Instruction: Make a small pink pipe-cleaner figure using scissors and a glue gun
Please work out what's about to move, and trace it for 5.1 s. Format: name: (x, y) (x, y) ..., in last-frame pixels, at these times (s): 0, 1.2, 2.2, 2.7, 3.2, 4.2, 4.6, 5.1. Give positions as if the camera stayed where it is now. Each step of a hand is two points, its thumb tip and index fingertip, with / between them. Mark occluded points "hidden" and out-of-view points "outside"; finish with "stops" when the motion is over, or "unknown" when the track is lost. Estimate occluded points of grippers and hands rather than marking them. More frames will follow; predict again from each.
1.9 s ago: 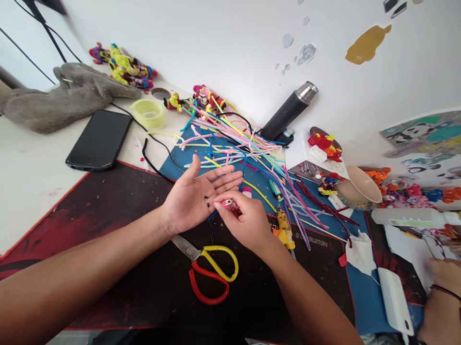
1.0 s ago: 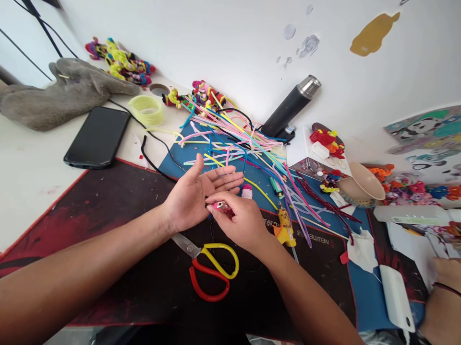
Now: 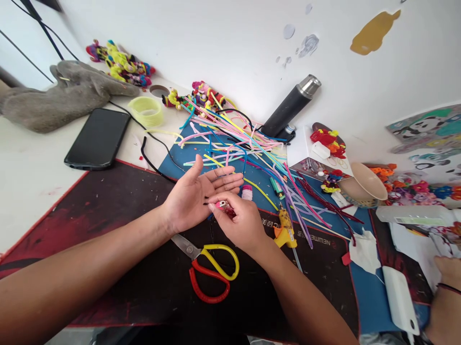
small pink pipe-cleaner figure: (224, 205) (224, 201) (221, 196) (224, 196) (226, 197) (219, 203) (223, 202) (223, 198)
right hand: (211, 205)/(206, 203) (212, 202)/(208, 200) (212, 197)/(209, 196) (213, 195)/(209, 194) (214, 197)/(210, 195) (209, 204)/(206, 203) (211, 202)/(208, 201) (211, 198)/(203, 193)

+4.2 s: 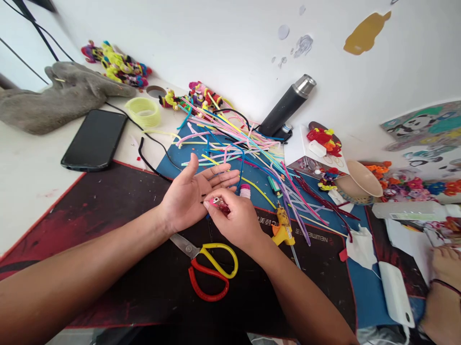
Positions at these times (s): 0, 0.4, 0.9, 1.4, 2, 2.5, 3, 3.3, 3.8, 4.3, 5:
small pink pipe-cleaner figure: (218, 202) (221, 201) (221, 197) (221, 199) (213, 199) (222, 198) (224, 196) (218, 201) (219, 200) (228, 198) (224, 200)
left hand: (200, 150)/(229, 165) (194, 149)/(230, 162) (192, 150)/(228, 161) (188, 148)/(227, 157) (191, 149)/(228, 159) (189, 148)/(226, 158) (190, 148)/(226, 159) (192, 149)/(227, 162) stops
right hand: (207, 203)/(204, 202) (209, 201)/(206, 201) (209, 197)/(201, 192) (207, 199)/(202, 196) (204, 201)/(201, 199) (213, 197)/(212, 198) (208, 199)/(207, 199) (209, 201)/(200, 198) (209, 201)/(204, 201) (214, 196)/(208, 195) (213, 201)/(207, 198)

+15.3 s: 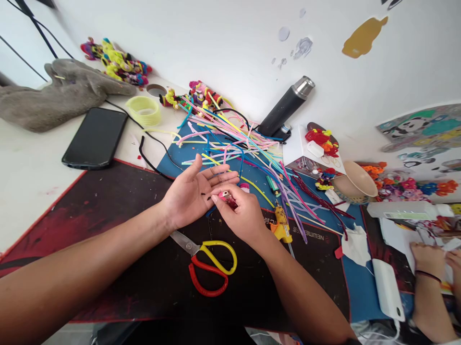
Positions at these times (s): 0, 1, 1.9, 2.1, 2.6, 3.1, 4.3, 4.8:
right hand: (214, 196)/(210, 196) (214, 199)/(209, 199) (220, 200)/(213, 199) (219, 199)/(214, 198) (217, 197)/(212, 196) (208, 201)/(203, 196) (208, 200)/(202, 193) (209, 199)/(201, 192)

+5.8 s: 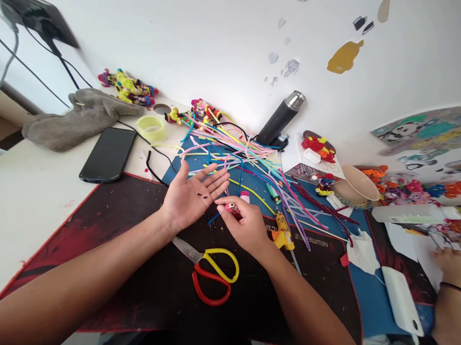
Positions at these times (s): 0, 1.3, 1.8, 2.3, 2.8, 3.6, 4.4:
small pink pipe-cleaner figure: (233, 208) (231, 209) (229, 205) (225, 201) (223, 202) (240, 200) (242, 203)
left hand: (189, 158)/(217, 161) (193, 159)/(217, 166) (194, 158)/(218, 166) (196, 159)/(219, 168) (199, 158)/(221, 169) (227, 180)/(225, 196) (239, 197)/(224, 203)
right hand: (219, 207)/(214, 204) (218, 208)/(213, 205) (217, 206)/(212, 202) (212, 201)/(210, 199) (211, 202)/(208, 201) (232, 199)/(227, 198) (237, 203)/(230, 199)

